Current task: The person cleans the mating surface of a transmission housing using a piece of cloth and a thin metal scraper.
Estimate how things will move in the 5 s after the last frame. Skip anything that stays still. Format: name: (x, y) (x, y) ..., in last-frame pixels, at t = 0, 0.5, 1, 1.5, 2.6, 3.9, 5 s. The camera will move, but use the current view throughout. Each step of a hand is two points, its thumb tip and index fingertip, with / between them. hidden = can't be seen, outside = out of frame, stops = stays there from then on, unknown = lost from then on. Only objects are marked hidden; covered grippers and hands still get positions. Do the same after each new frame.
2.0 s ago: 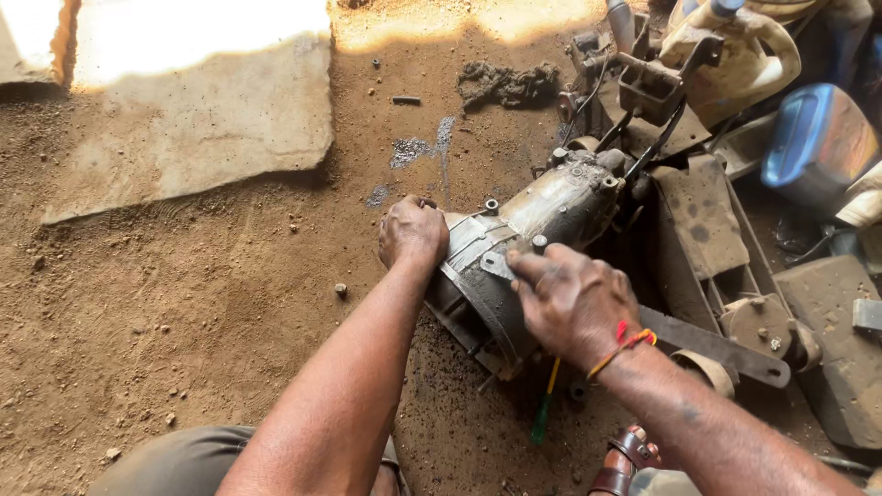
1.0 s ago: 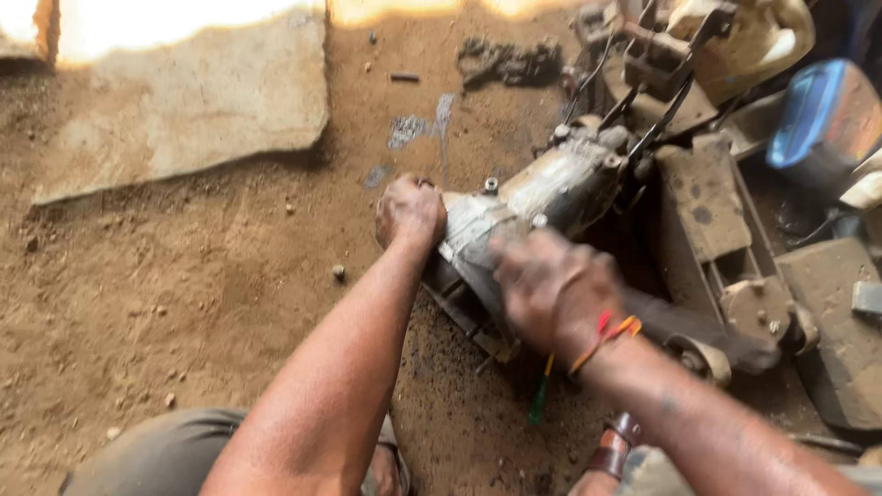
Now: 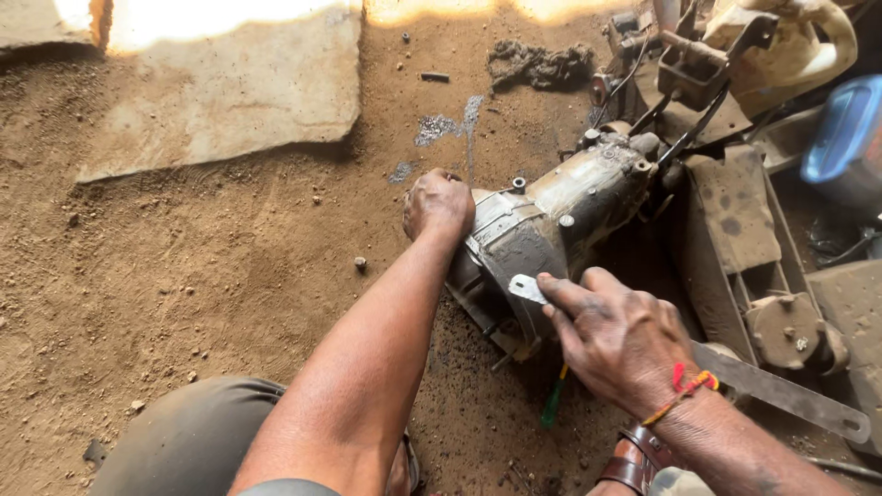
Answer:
thin flat metal scraper blade: (690, 355) (704, 363) (684, 343) (699, 336) (702, 330) outside (710, 407)
small pink cloth: hidden hidden hidden hidden hidden (509, 234) (477, 176)
left hand: (449, 191)/(456, 186) (452, 183)/(458, 183) (456, 186)/(460, 182) (452, 186)/(453, 185) (453, 186)/(459, 185) (509, 258)/(485, 232) (457, 180)/(459, 180)
right hand: (553, 311)/(544, 280) (543, 304)/(535, 275) (536, 289)/(540, 285) (527, 286)/(536, 285) (529, 275)/(548, 285) (677, 320)/(661, 282) (569, 351)/(540, 309)

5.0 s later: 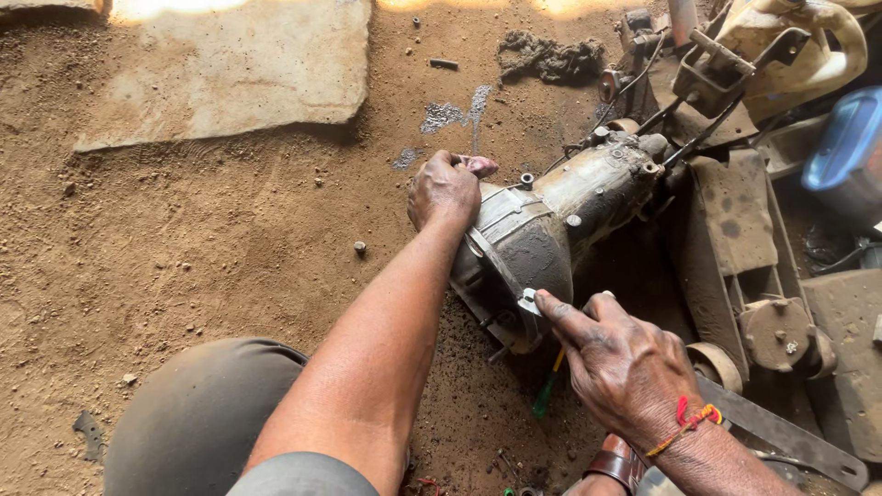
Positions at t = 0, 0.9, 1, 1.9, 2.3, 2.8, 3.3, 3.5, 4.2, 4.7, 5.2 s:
thin flat metal scraper blade: (696, 389) (646, 424) (647, 430) (631, 385) (625, 383) (649, 412) (663, 394) (659, 391) (647, 387) (645, 389) (632, 360)
left hand: (458, 168)/(459, 168) (454, 168)/(456, 167) (454, 167)/(456, 169) (475, 157)/(457, 169) stops
right hand: (563, 334)/(537, 293) (556, 339)/(548, 308) (553, 345)/(548, 313) (539, 313)/(533, 283) (529, 315)/(521, 285) (546, 324)/(538, 290) (540, 310)/(533, 287) (535, 308)/(526, 279) (536, 314)/(526, 287) (542, 315)/(534, 287) (522, 286)/(513, 261)

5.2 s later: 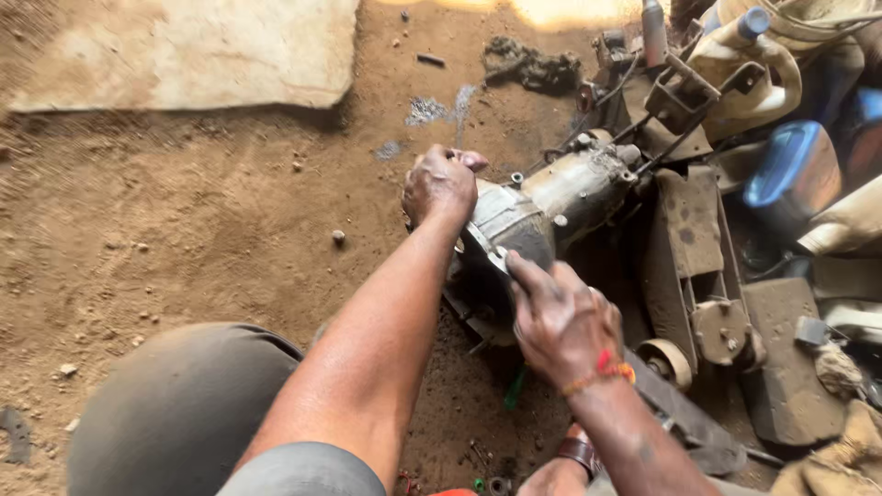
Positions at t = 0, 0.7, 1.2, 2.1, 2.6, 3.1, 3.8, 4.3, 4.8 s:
thin flat metal scraper blade: (617, 357) (619, 322) (625, 407) (600, 377) (610, 374) (611, 373) (605, 380) (608, 335) (642, 367)
right hand: (518, 281)/(510, 257) (514, 261)/(510, 245) (553, 334)/(554, 300) (529, 308)/(527, 275) (539, 305)/(540, 273) (537, 318)/(538, 288) (544, 320)/(548, 304) (528, 271)/(527, 262) (539, 293)/(542, 284)

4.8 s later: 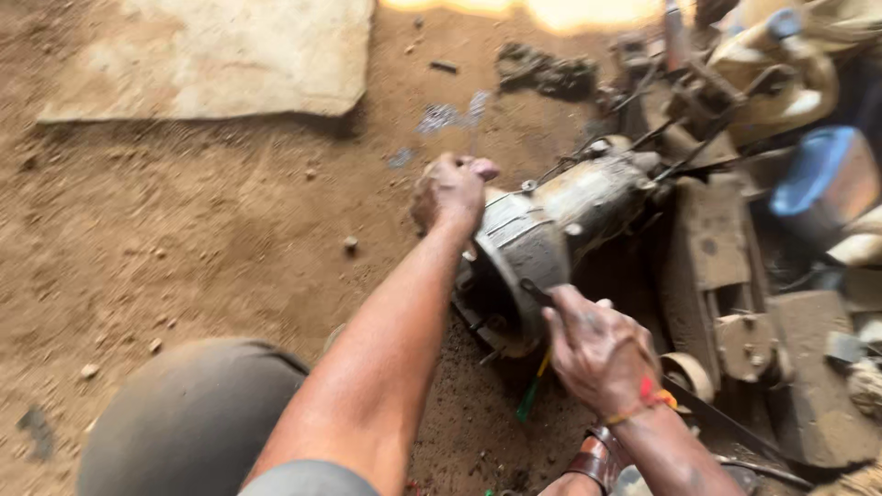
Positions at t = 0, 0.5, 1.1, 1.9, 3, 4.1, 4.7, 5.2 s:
thin flat metal scraper blade: (659, 379) (628, 323) (638, 340) (652, 328) (636, 340) (637, 338) (612, 362) (609, 357)
right hand: (551, 302)/(553, 293) (528, 272)/(536, 271) (532, 269)/(542, 275) (548, 250)/(558, 252) (547, 262)/(555, 239) (535, 263)/(546, 257) (540, 273)/(551, 271) (535, 277)/(549, 271)

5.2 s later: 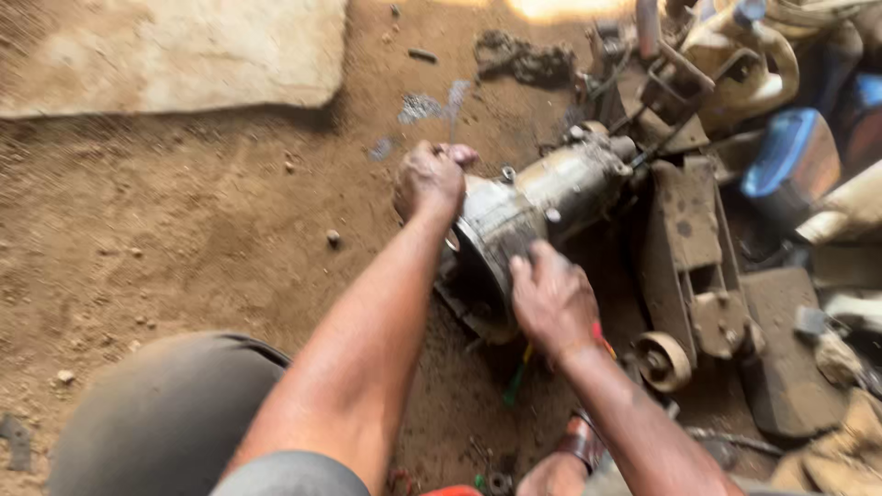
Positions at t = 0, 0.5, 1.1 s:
thin flat metal scraper blade: (590, 342) (590, 336) (609, 323)
right hand: (517, 267)/(530, 261) (516, 258)/(530, 261) (511, 256)/(518, 246)

